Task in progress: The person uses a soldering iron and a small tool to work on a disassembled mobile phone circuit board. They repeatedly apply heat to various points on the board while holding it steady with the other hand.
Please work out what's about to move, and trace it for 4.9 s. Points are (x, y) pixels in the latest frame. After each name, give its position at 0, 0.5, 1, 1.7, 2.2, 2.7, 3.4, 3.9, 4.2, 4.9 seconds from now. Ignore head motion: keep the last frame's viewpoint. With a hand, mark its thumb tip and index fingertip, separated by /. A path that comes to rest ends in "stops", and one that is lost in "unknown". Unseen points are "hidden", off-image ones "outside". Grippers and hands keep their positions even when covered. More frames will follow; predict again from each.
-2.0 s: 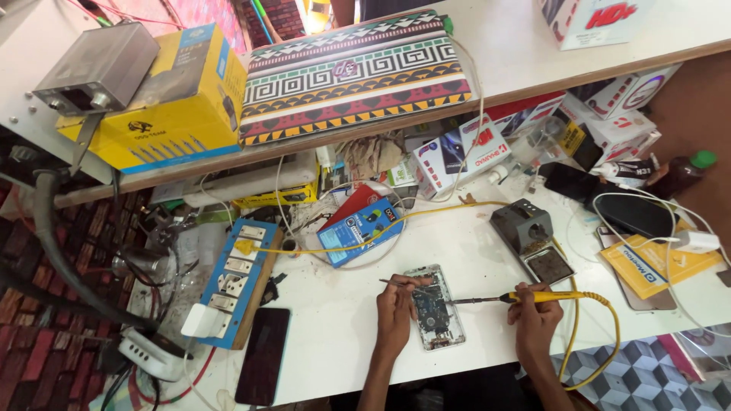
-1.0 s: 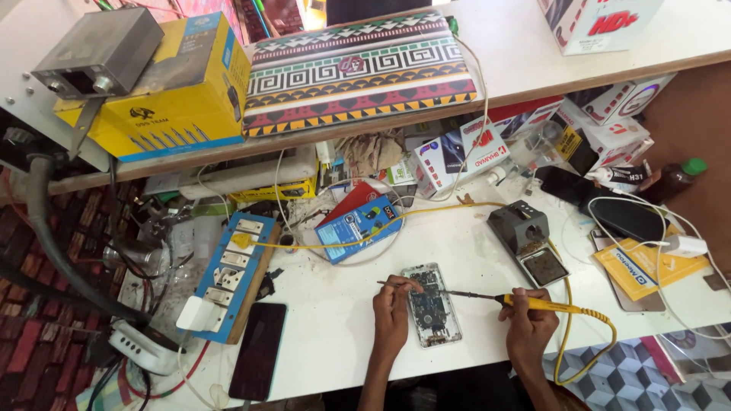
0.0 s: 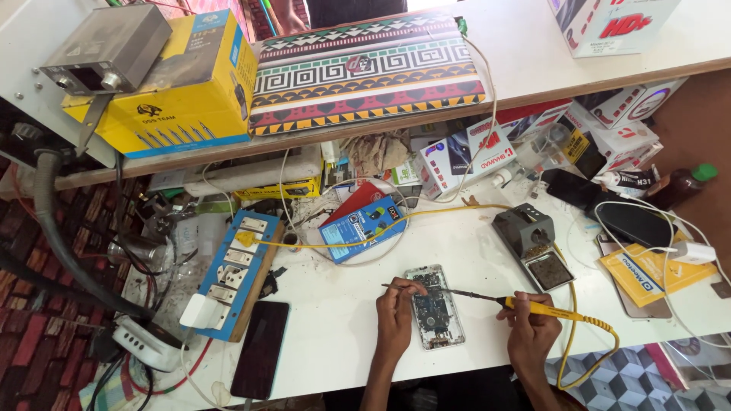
left hand: (406, 289)/(420, 293) (409, 288)/(422, 295) (409, 290)/(422, 294) (409, 287)/(421, 293) (409, 290)/(422, 296) (412, 287)/(423, 293) (409, 288)/(420, 295) (389, 283)/(402, 286) (401, 288)/(414, 289) (396, 278)/(409, 280)

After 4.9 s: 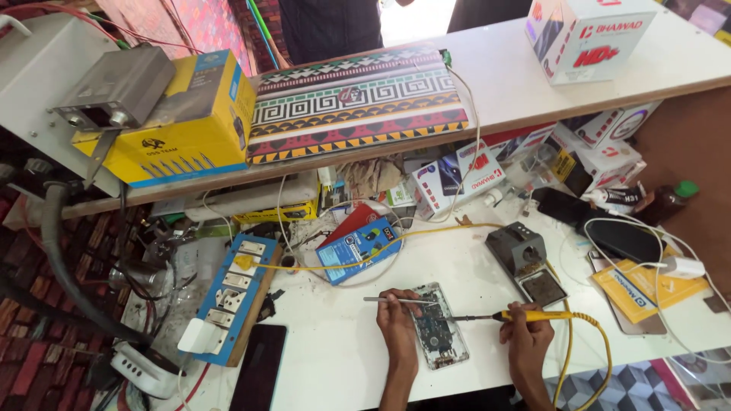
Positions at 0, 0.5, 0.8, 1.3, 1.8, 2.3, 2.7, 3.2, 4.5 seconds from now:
metal tweezers: (400, 300) (394, 299) (392, 291) (399, 291) (398, 307) (375, 315) (386, 323) (403, 314) (404, 315)
left hand: (390, 293)/(403, 295) (384, 292)/(398, 294) (385, 286)/(395, 286) (391, 282)/(401, 282) (391, 300)/(402, 300) (373, 307)/(367, 309) (381, 323)/(366, 327) (389, 298)/(403, 298) (406, 309)/(407, 305)

